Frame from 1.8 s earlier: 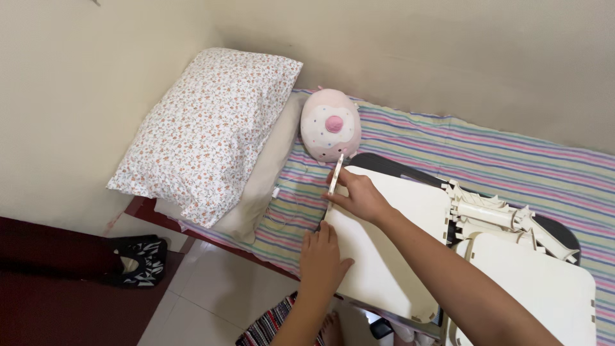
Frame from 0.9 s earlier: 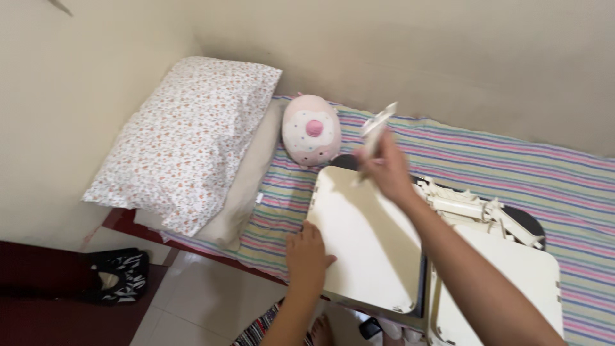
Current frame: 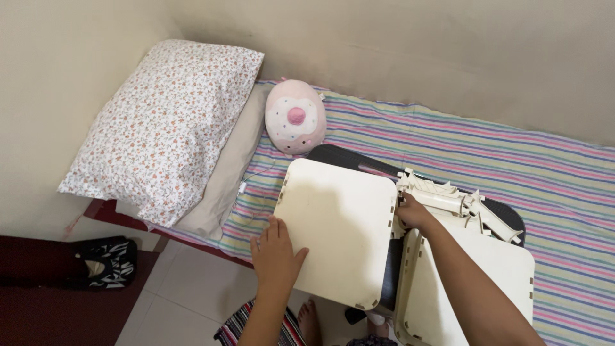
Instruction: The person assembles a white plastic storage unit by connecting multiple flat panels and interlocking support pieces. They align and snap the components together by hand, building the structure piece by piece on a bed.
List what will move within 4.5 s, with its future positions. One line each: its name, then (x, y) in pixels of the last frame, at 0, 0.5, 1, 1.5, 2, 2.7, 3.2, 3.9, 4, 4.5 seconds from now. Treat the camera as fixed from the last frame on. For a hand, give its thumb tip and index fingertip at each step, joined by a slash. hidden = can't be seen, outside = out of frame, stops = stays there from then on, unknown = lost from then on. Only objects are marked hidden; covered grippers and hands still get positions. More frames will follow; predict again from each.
white square plastic panel: (335, 231) (329, 228) (329, 228) (330, 207) (329, 205) (309, 262) outside outside outside outside
white square panel with smudge: hidden hidden (282, 277) (292, 273) (292, 270) (393, 260) (285, 291) outside outside outside
flat white plastic support: hidden hidden hidden hidden hidden (383, 212) (245, 246) outside outside outside
curved white plastic corner support: hidden hidden (366, 300) (370, 270) (373, 261) (379, 304) outside outside outside outside
left hand: (305, 251)/(278, 219) (323, 273)/(328, 247) (349, 287)/(366, 273) (364, 256)/(376, 246) (363, 246)/(377, 239) (300, 206)/(293, 169) (176, 196)/(181, 221) outside outside outside
right hand: (394, 210)/(404, 193) (370, 309)/(361, 264) (347, 302)/(348, 289) (355, 270)/(356, 272) (360, 265)/(361, 267) (361, 324)/(356, 310) outside outside outside outside

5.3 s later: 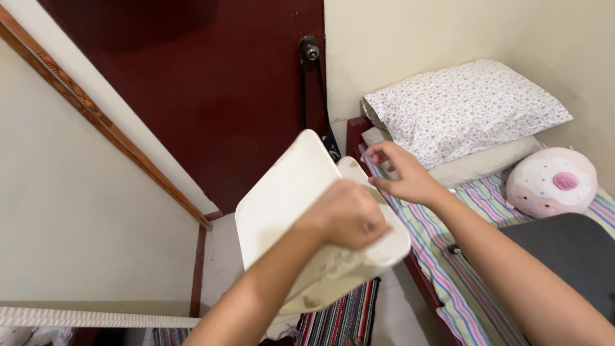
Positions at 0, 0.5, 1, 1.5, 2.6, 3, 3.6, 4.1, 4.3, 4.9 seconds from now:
white square plastic panel: (303, 221) (306, 246) (298, 228) (306, 223) (301, 223) (297, 217) (295, 183) (301, 178) (278, 200) (258, 213)
white square panel with smudge: (354, 175) (380, 232) (369, 241) (356, 242) (348, 237) (355, 241) (343, 232) (336, 234) (331, 232) (316, 241)
flat white plastic support: hidden hidden (342, 292) (326, 284) (318, 272) (319, 274) hidden hidden hidden hidden
flat white plastic support: hidden hidden (318, 192) (318, 201) (315, 199) (319, 204) (315, 243) (302, 249) (303, 262) (293, 281)
curved white plastic corner support: hidden hidden hidden (328, 235) hidden hidden (323, 186) (334, 177) (330, 174) (318, 165)
curved white plastic corner support: hidden hidden hidden (330, 171) (333, 163) (333, 166) (364, 162) (366, 183) (350, 183) (324, 189)
left hand: (386, 227)/(363, 235) (394, 312)/(375, 303) (360, 235)/(348, 223) (298, 206)/(299, 206) (296, 204)/(297, 205) (288, 206)/(288, 204) (271, 210)/(277, 194) (272, 248)/(279, 199) (297, 205)/(301, 162) (293, 193)/(300, 174)
right hand: (369, 182)/(367, 157) (320, 184)/(310, 171) (320, 199)/(311, 195) (317, 212)/(315, 200) (312, 202)/(312, 190) (319, 211)/(317, 196) (343, 160)/(355, 135) (347, 180)/(343, 176) (337, 186)/(332, 180) (324, 201)/(321, 195)

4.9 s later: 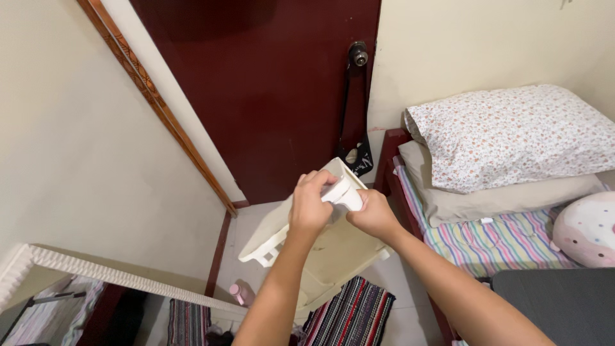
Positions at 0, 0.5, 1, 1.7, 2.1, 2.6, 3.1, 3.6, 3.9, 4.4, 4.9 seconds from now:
white square plastic panel: (288, 213) (284, 214) (381, 204) outside outside outside outside outside outside outside outside
white square panel with smudge: (338, 252) (335, 248) (420, 261) outside outside hidden hidden hidden hidden outside outside
flat white plastic support: (309, 286) (300, 282) hidden hidden outside hidden hidden hidden hidden hidden outside
curved white plastic corner support: (354, 178) (355, 181) (472, 197) outside hidden hidden hidden hidden hidden hidden outside
curved white plastic corner support: (356, 202) (355, 209) (457, 247) outside outside hidden hidden hidden hidden hidden outside
left hand: (324, 201)/(334, 183) (317, 199)/(325, 181) (401, 227)/(415, 210) outside outside outside outside outside outside outside outside
right hand: (353, 214)/(351, 208) (347, 218)/(346, 208) (432, 245)/(437, 240) outside outside outside outside outside outside outside outside

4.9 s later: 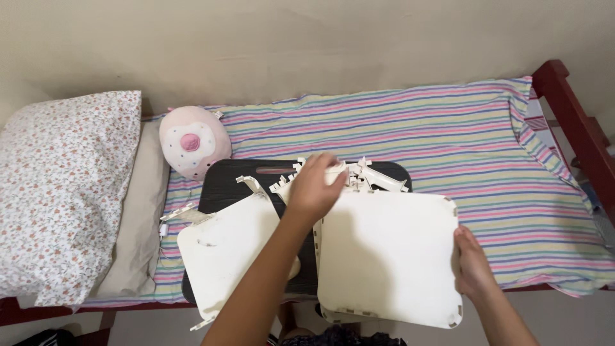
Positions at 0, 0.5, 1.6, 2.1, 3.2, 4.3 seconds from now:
white square panel with smudge: (234, 255) (234, 255) (227, 260) (209, 255) (228, 254) (219, 255)
flat white plastic support: (183, 213) (183, 213) (185, 228) (158, 277) (175, 287) hidden
flat white plastic support: (205, 322) hidden (248, 305) (260, 256) (265, 270) (265, 270)
curved white plastic corner support: (253, 185) (253, 185) (242, 190) (166, 204) (167, 210) (167, 210)
curved white plastic corner support: (294, 267) (294, 267) (291, 260) (260, 198) (257, 188) (291, 201)
left hand: (346, 174)/(336, 162) (232, 227)/(227, 220) (260, 302)/(255, 304) (274, 252)/(270, 251) (259, 270)/(255, 220) (193, 255)/(181, 238)
right hand: (458, 232)/(445, 226) (432, 222)/(426, 220) (294, 274)/(291, 255) (277, 206)/(261, 200) (264, 197)/(263, 197) (295, 216)/(311, 199)

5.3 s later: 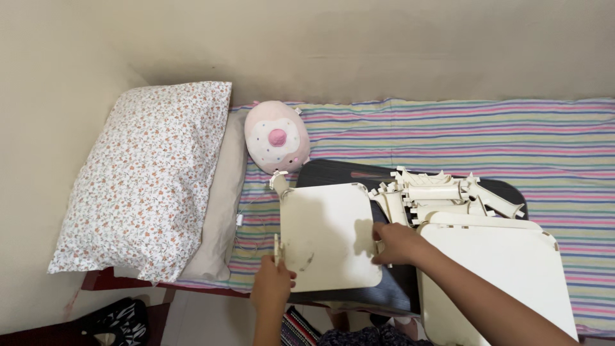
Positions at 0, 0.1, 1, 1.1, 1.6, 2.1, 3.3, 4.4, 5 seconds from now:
flat white plastic support: (278, 252) (281, 256) (284, 259) (284, 259) (284, 259) (284, 259) (284, 259) (289, 262) (288, 252)
flat white plastic support: (382, 246) (386, 248) (386, 250) (385, 250) (381, 237) (391, 206) (387, 209) stops
left hand: (279, 263)/(275, 261) (283, 266)/(278, 264) (352, 268)/(350, 258) (354, 262)/(346, 261) (349, 281)/(350, 258) (370, 284)/(371, 253) (318, 309)/(307, 285) (322, 305)/(314, 280) (300, 243)/(289, 258)
right hand: (374, 263)/(376, 237) (381, 261)/(381, 238) (396, 259)/(393, 253) (398, 260)/(395, 255) (391, 250)/(386, 230) (394, 218)/(400, 197) (310, 274)/(299, 236) (286, 270)/(287, 255) (313, 290)/(306, 238)

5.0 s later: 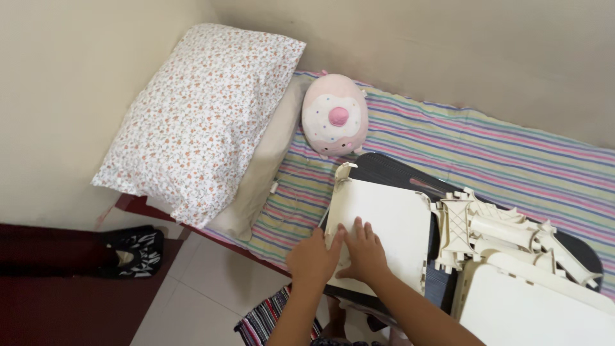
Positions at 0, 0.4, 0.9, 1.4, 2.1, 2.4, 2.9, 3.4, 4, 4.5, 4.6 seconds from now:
white square panel with smudge: (379, 237) (380, 238) (380, 239) (379, 239) (376, 230) (376, 230) (371, 228) (366, 229) (366, 231) (368, 235) (371, 236)
flat white plastic support: (328, 242) (332, 235) (323, 233) (331, 246) (375, 229) (485, 245) (534, 220) (522, 218) (531, 241) stops
curved white plastic corner support: (344, 172) (344, 172) (344, 172) (344, 172) (344, 172) (344, 172) (344, 172) (344, 172) (326, 164) stops
left hand: (340, 232)/(322, 243) (332, 229)/(328, 240) (324, 226)/(320, 240) (324, 222)/(320, 238) (376, 221)/(366, 224) (416, 219)/(395, 206) (367, 256)/(349, 243) (334, 259)/(317, 239) (334, 164)/(325, 162) (328, 167)/(326, 169) (331, 171)/(325, 174)
right hand: (339, 278)/(341, 224) (343, 280)/(343, 226) (343, 282)/(344, 226) (346, 282)/(343, 227) (378, 257)/(380, 221) (462, 242)/(456, 241) (518, 228)/(517, 205) (507, 225)/(502, 201) (347, 227)/(333, 191) (344, 238)/(330, 193) (347, 239)/(332, 195)

